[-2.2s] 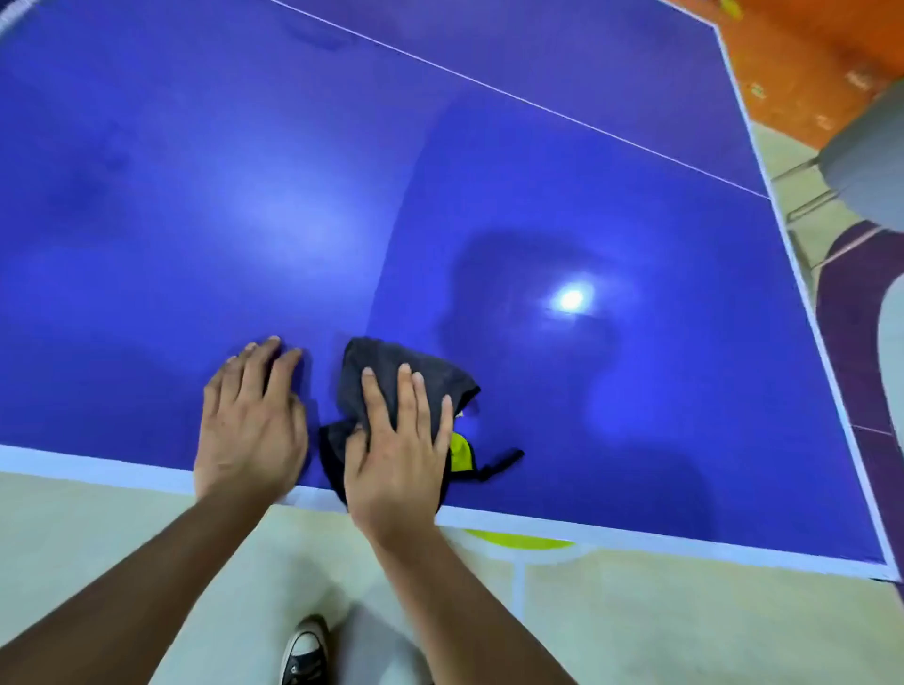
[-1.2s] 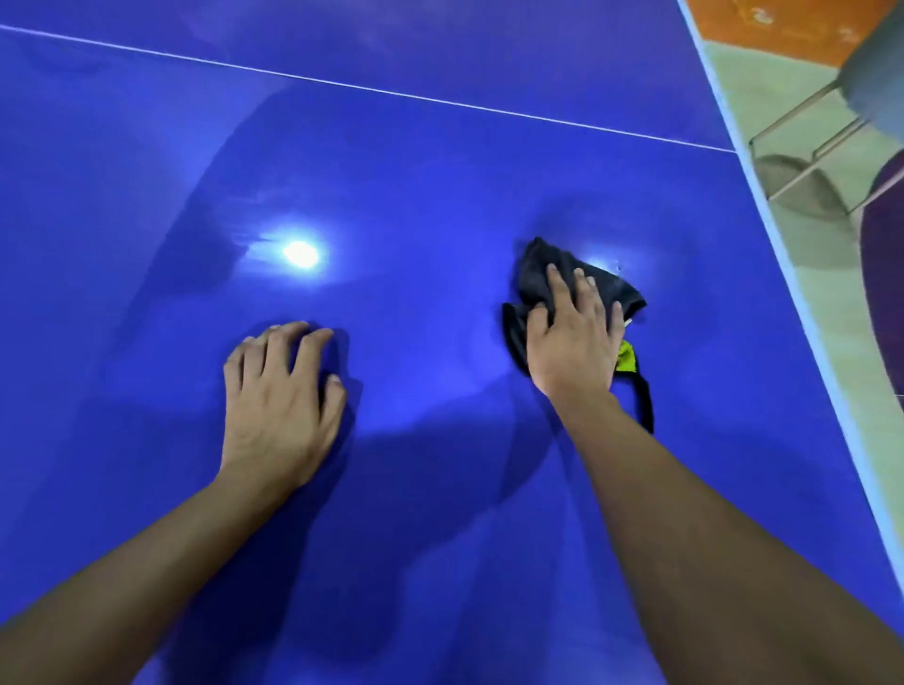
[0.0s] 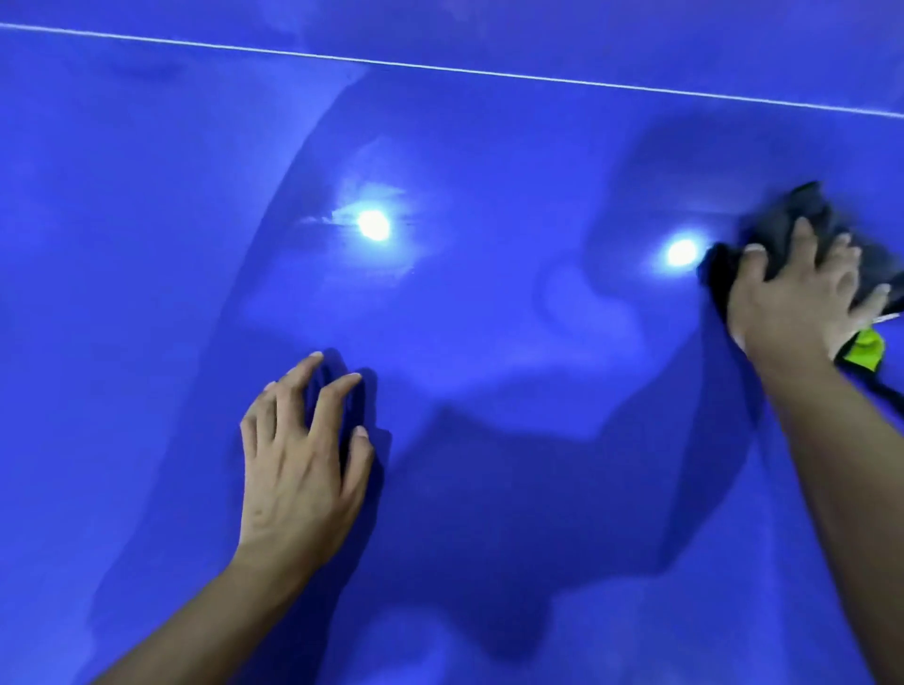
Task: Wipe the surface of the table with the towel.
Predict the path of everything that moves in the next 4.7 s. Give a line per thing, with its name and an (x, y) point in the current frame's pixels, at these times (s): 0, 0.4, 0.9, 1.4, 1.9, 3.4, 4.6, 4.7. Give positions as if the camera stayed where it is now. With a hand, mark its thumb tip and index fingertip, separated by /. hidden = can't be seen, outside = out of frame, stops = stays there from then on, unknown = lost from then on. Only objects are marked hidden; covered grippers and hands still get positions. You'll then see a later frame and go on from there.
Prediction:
dark gray and lime green towel: (805, 275) (330, 260) (502, 168) (338, 304) outside (209, 303) (247, 142) (229, 181)
left hand: (352, 430)/(341, 385) (230, 437)/(225, 387) (144, 374)/(160, 325) (138, 378)/(156, 331) outside (64, 260)/(83, 219) (62, 260)/(83, 217) (68, 265)/(84, 224)
right hand: (760, 250)/(808, 227) (280, 274)/(297, 217) (457, 164)/(493, 128) (289, 313)/(312, 257) outside/(149, 623) (167, 305)/(199, 247) (205, 143)/(231, 102) (185, 180)/(212, 137)

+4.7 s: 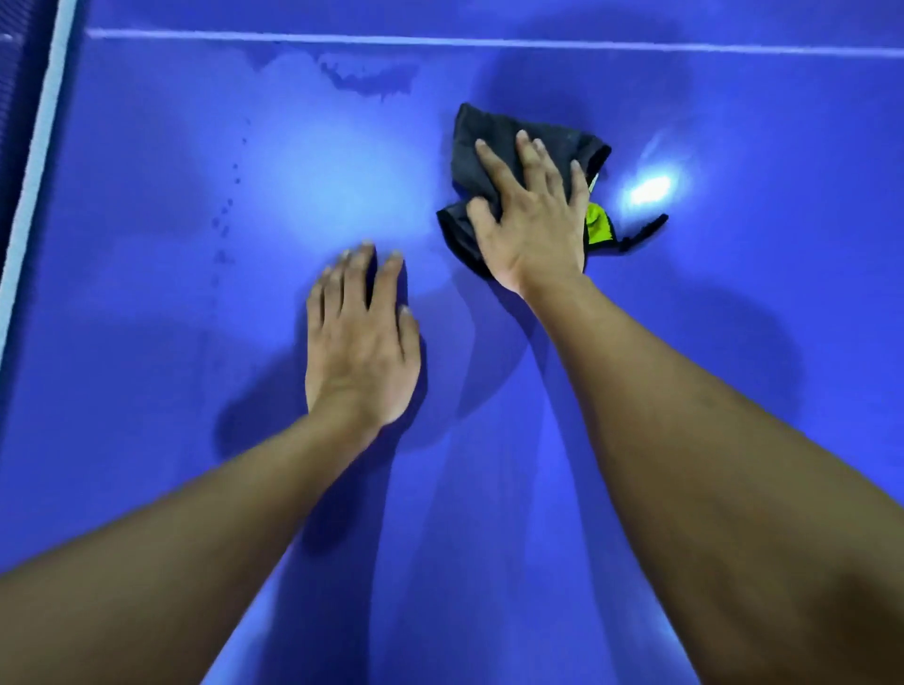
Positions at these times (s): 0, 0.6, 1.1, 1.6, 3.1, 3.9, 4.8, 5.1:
dark gray and lime green towel: (523, 191) (504, 569) outside (437, 545) (401, 151) outside (224, 462) (283, 265)
left hand: (396, 310)/(387, 261) (388, 422)/(385, 362) outside (295, 584)/(304, 518) (295, 183)/(300, 151) outside (76, 427)/(81, 381) (119, 281)/(123, 243)
right hand: (482, 197)/(488, 142) (452, 583)/(468, 498) outside (376, 554)/(387, 474) (358, 166)/(352, 113) outside (180, 470)/(153, 406) (241, 272)/(233, 214)

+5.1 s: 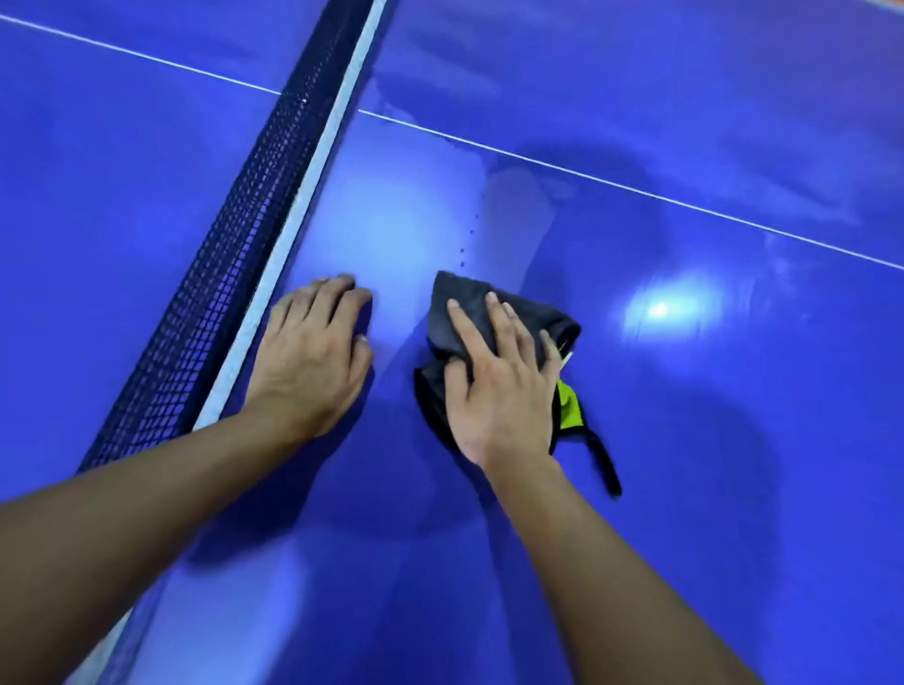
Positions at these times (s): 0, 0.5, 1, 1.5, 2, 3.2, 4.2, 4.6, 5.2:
dark gray and lime green towel: (496, 363) (533, 187) (512, 203) (409, 387) outside (357, 255) (772, 296) (483, 189) (769, 297)
left hand: (356, 342)/(357, 306) (356, 330)/(358, 286) (346, 328)/(357, 288) outside/(200, 630) outside (272, 482)/(278, 430) (324, 310)/(316, 283) (317, 309)/(312, 283) (326, 306)/(320, 274)
right hand: (461, 361)/(460, 307) (503, 182)/(498, 147) (481, 206)/(468, 164) (366, 407)/(346, 352) outside (318, 254)/(315, 207) (747, 276)/(775, 261) (447, 185)/(467, 145) (751, 285)/(773, 263)

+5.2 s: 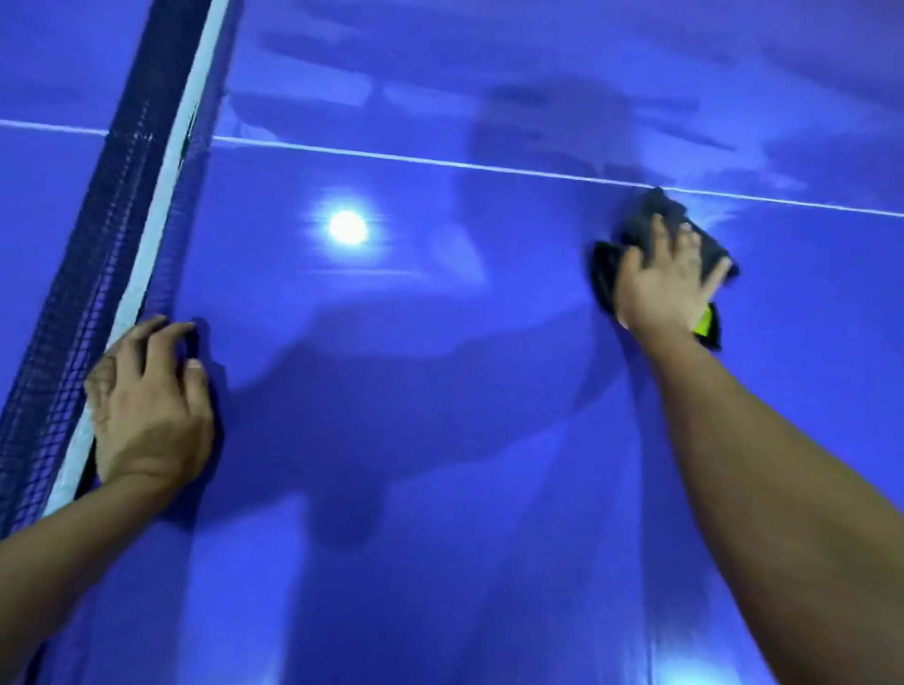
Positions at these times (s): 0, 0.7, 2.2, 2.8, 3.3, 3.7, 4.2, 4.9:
dark gray and lime green towel: (661, 263) (210, 324) (206, 470) (686, 504) (172, 604) (478, 612) (717, 684) outside
left hand: (195, 365)/(188, 331) (130, 426)/(122, 375) outside/(157, 633) outside/(159, 634) outside outside outside outside
right hand: (640, 255)/(664, 227) (168, 336)/(161, 278) (173, 497)/(159, 430) (653, 498)/(679, 448) (122, 640)/(110, 564) (439, 631)/(447, 560) outside/(703, 614) outside

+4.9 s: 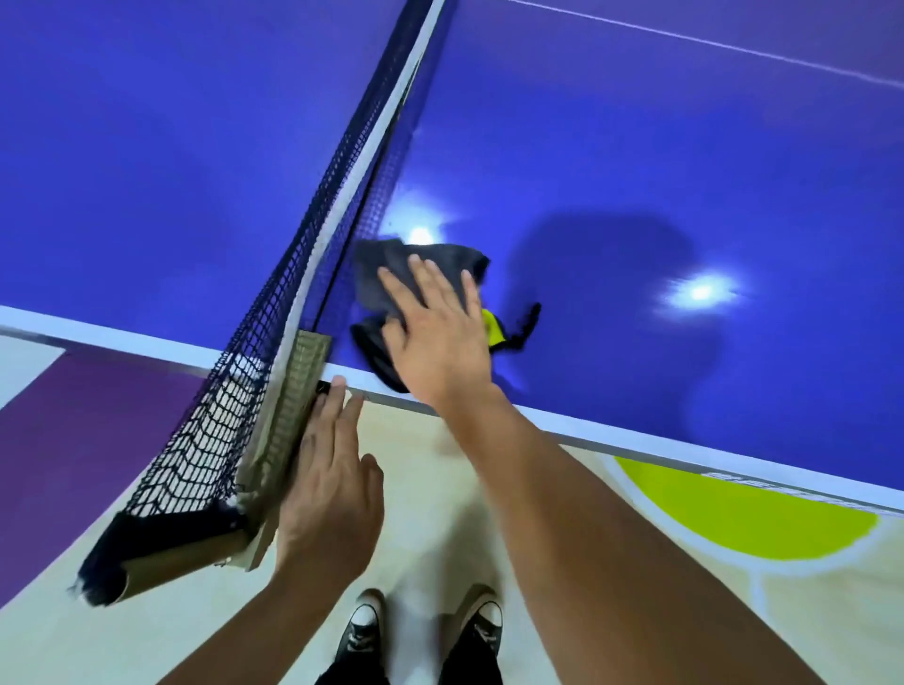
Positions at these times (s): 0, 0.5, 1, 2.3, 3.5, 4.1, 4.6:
dark gray and lime green towel: (421, 311) (522, 349) (708, 405) (801, 102) (548, 234) (523, 388) (675, 517)
left hand: (363, 459)/(355, 399) (373, 447)/(360, 387) (503, 446)/(497, 406) (688, 200)/(666, 179) (362, 415)/(352, 370) (385, 444)/(368, 395) (490, 566)/(486, 494)
right hand: (398, 316)/(394, 269) (485, 347)/(496, 296) (674, 398)/(700, 357) (784, 89)/(790, 73) (511, 233)/(530, 198) (481, 398)/(496, 352) (669, 500)/(687, 463)

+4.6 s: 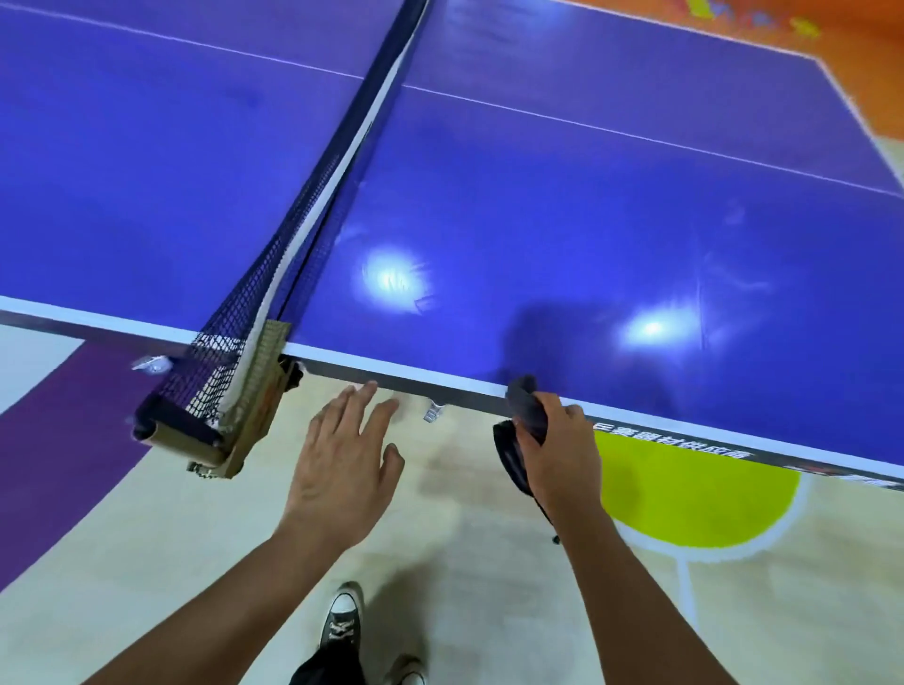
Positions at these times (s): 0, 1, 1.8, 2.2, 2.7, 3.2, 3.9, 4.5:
dark gray and lime green towel: (525, 435) outside (207, 258) (225, 281) (247, 251) (317, 147) (355, 91) (268, 176)
left hand: (387, 450)/(388, 409) outside outside/(4, 296) (74, 278)/(96, 280) (152, 214)/(176, 203) (216, 144)/(223, 127) stops
right hand: (519, 422)/(535, 400) outside (164, 250)/(212, 233) (190, 266)/(224, 245) (222, 246)/(254, 220) (298, 139)/(320, 126) (338, 78)/(355, 70) (247, 169)/(264, 152)

